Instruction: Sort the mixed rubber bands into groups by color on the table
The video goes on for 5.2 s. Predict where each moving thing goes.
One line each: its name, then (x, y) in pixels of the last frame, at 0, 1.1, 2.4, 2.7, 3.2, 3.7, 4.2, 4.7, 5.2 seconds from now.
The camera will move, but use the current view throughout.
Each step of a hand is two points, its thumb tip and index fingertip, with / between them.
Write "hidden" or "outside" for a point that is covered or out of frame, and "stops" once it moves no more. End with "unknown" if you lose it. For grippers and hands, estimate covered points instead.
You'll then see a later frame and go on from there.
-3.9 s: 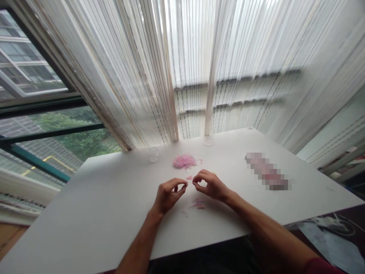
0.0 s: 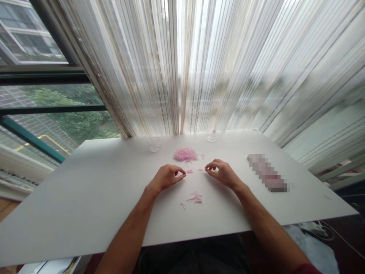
pink rubber band: hidden hidden (190, 199) (188, 194) (188, 184) (179, 175) (175, 174) stops
left hand: (184, 176)/(185, 176) (187, 179)/(186, 179) (189, 201)/(190, 201) (187, 195)/(187, 195) (187, 185)/(185, 186) (180, 176)/(177, 176) (175, 174)/(172, 174) stops
right hand: (207, 170)/(205, 171) (200, 172)/(198, 169) (198, 181)/(195, 184) (197, 183)/(196, 186) (196, 187)/(195, 188) (195, 190)/(193, 191) (195, 187)/(194, 189) (196, 186)/(194, 188) (198, 186)/(194, 187)

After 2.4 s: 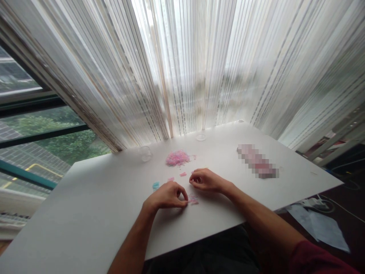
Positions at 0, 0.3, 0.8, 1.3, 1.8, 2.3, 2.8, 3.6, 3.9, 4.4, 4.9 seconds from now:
pink rubber band: (187, 202) (185, 197) (184, 188) (173, 180) (170, 180) (171, 180) (171, 181) hidden hidden hidden hidden
purple rubber band: hidden hidden hidden hidden hidden hidden hidden hidden (188, 200) (190, 198) (187, 186)
left hand: (186, 204)/(188, 205) (183, 199)/(184, 199) (182, 189)/(181, 190) (174, 181)/(172, 182) (169, 180)/(167, 180) (172, 181)/(169, 182) (171, 182)/(169, 181) (185, 202)/(187, 200) (182, 205)/(185, 205) (184, 202)/(187, 201) (183, 189)/(183, 189)
right hand: (193, 183)/(191, 185) (192, 185)/(191, 188) (191, 189)/(190, 190) (190, 193)/(189, 194) (190, 189)/(190, 191) (191, 188)/(190, 190) (194, 187)/(190, 190) (201, 196)/(199, 198) (200, 196)/(198, 198) (195, 199)/(193, 196) (192, 185)/(192, 187)

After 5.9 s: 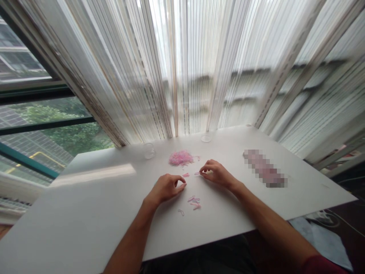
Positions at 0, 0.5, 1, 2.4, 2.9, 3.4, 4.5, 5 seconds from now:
light purple rubber band: (181, 212) (181, 212) (181, 212) (183, 210) (189, 185) (190, 183) (162, 180) (171, 180)
left hand: (184, 185)/(185, 185) (185, 184)/(184, 185) (184, 186)/(183, 188) (180, 208)/(181, 209) (187, 185)/(185, 185) (186, 184)/(187, 184) (163, 180)/(161, 180) (172, 180)/(169, 180)
right hand: (202, 174)/(200, 174) (201, 174)/(200, 174) (200, 174)/(198, 172) (199, 173)/(198, 175) (193, 186)/(192, 185) (193, 182)/(192, 184) (195, 180)/(194, 182) (198, 174)/(198, 176)

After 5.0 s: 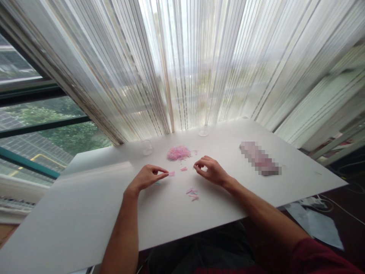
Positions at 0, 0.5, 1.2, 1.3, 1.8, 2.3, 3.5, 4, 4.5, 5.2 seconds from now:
light purple rubber band: (169, 174) (186, 169) (189, 172) (189, 173) (189, 172) (192, 170) (197, 167) hidden hidden hidden
left hand: (170, 174)/(168, 175) (184, 171)/(185, 170) (186, 174)/(187, 173) (186, 175)/(187, 174) (185, 175)/(186, 173) (158, 164)/(157, 166) (155, 169)/(153, 172) (173, 175)/(171, 177) (188, 193)/(187, 192) (184, 190)/(184, 190)
right hand: (195, 167)/(195, 170) (194, 169)/(193, 168) (192, 173)/(191, 173) (192, 172)/(192, 173) (193, 172)/(192, 174) (195, 170)/(193, 172) (200, 168)/(198, 169) (202, 166)/(199, 168) (195, 183)/(194, 185) (194, 187)/(193, 189)

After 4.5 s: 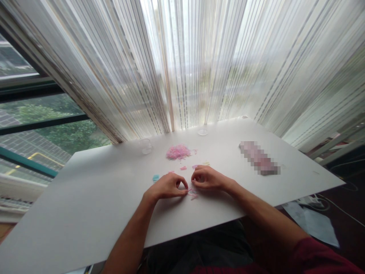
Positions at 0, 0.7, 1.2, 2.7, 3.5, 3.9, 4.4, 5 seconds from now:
pink rubber band: (188, 190) (185, 187) (188, 177) (170, 176) (171, 174) (172, 173) (173, 174) hidden
left hand: (187, 192)/(187, 190) (183, 189)/(183, 189) (186, 179)/(185, 176) (169, 177)/(167, 177) (170, 175)/(168, 173) (173, 175)/(171, 172) stops
right hand: (194, 182)/(194, 184) (194, 186)/(192, 188) (192, 176)/(191, 177) (193, 176)/(190, 178) stops

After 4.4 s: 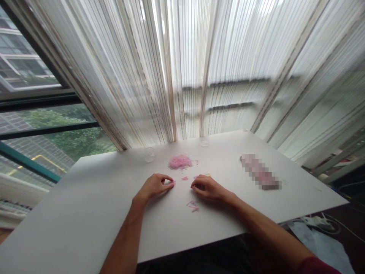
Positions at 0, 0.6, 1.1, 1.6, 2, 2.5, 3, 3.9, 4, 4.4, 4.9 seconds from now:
purple rubber band: hidden hidden hidden (189, 203) (188, 193) (189, 191) (200, 176) (197, 178) (197, 178) (197, 178) hidden
left hand: (175, 184)/(173, 182) (175, 184)/(174, 183) (189, 202)/(189, 200) (185, 206)/(187, 205) (185, 196)/(186, 196) (185, 193)/(186, 194) (186, 192)/(186, 192) (187, 200)/(188, 198) (189, 205)/(190, 201) (191, 204)/(193, 202) (191, 201)/(192, 201)
right hand: (194, 189)/(192, 191) (194, 189)/(192, 191) (195, 187)/(194, 189) (198, 192)/(195, 194) (193, 194)/(191, 194) (193, 192)/(192, 193) (203, 175)/(202, 177) (201, 181)/(199, 184) (201, 181)/(199, 183) (201, 182)/(198, 183) (199, 184)/(197, 185)

